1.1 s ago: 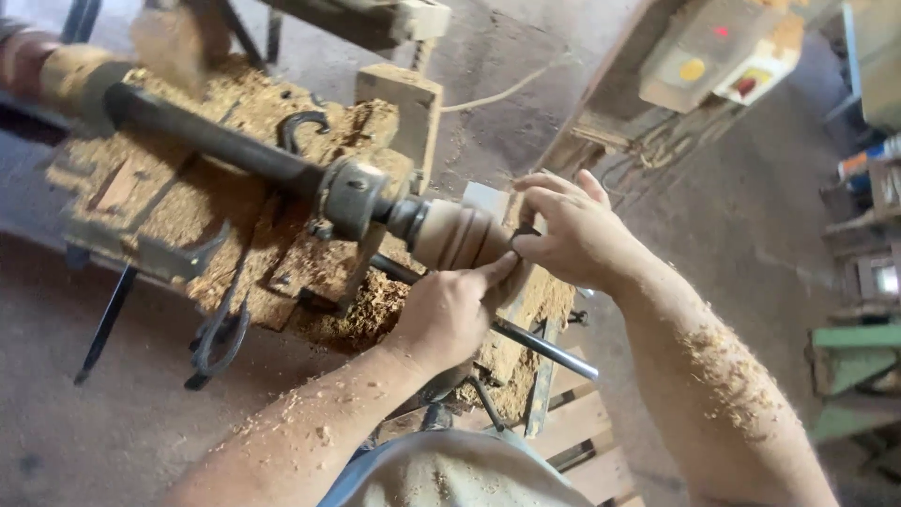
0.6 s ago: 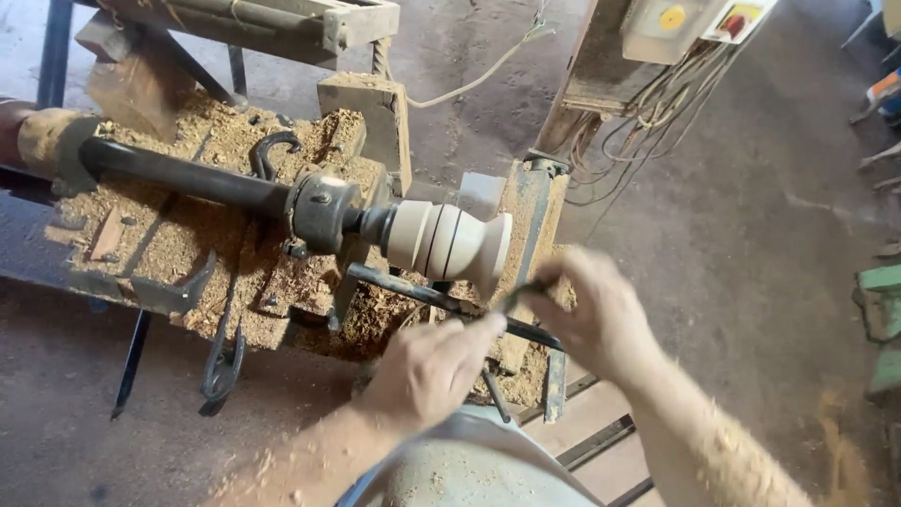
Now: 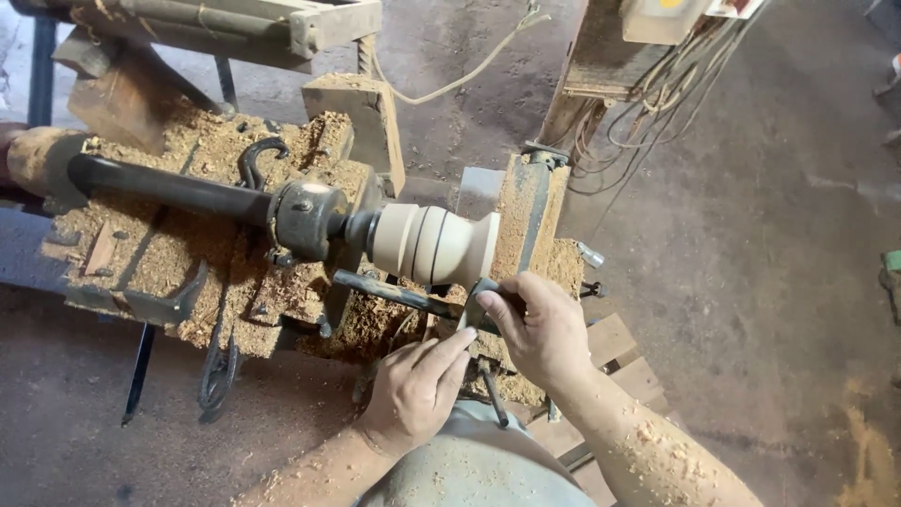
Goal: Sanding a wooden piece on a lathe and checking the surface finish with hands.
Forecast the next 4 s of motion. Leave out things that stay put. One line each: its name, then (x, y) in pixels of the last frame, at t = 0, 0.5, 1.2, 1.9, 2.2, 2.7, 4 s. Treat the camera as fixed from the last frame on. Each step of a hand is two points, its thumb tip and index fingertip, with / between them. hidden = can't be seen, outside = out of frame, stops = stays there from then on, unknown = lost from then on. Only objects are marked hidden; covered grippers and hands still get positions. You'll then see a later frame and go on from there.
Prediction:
dark folded sandpaper piece: (480, 307) (474, 309) (472, 311) (473, 311) (471, 311) (558, 374) (481, 286)
left hand: (470, 350)/(472, 332) (461, 344)/(465, 334) (452, 346)/(466, 334) (453, 349)/(471, 331) (451, 352)/(468, 335) (553, 416)/(567, 394) (532, 436)/(553, 434)
right hand: (482, 299)/(504, 300) (474, 296)/(496, 304) (475, 296)/(496, 307) (478, 293)/(499, 306) (476, 294)/(499, 309) (567, 372)/(541, 340) (485, 318)/(484, 276)

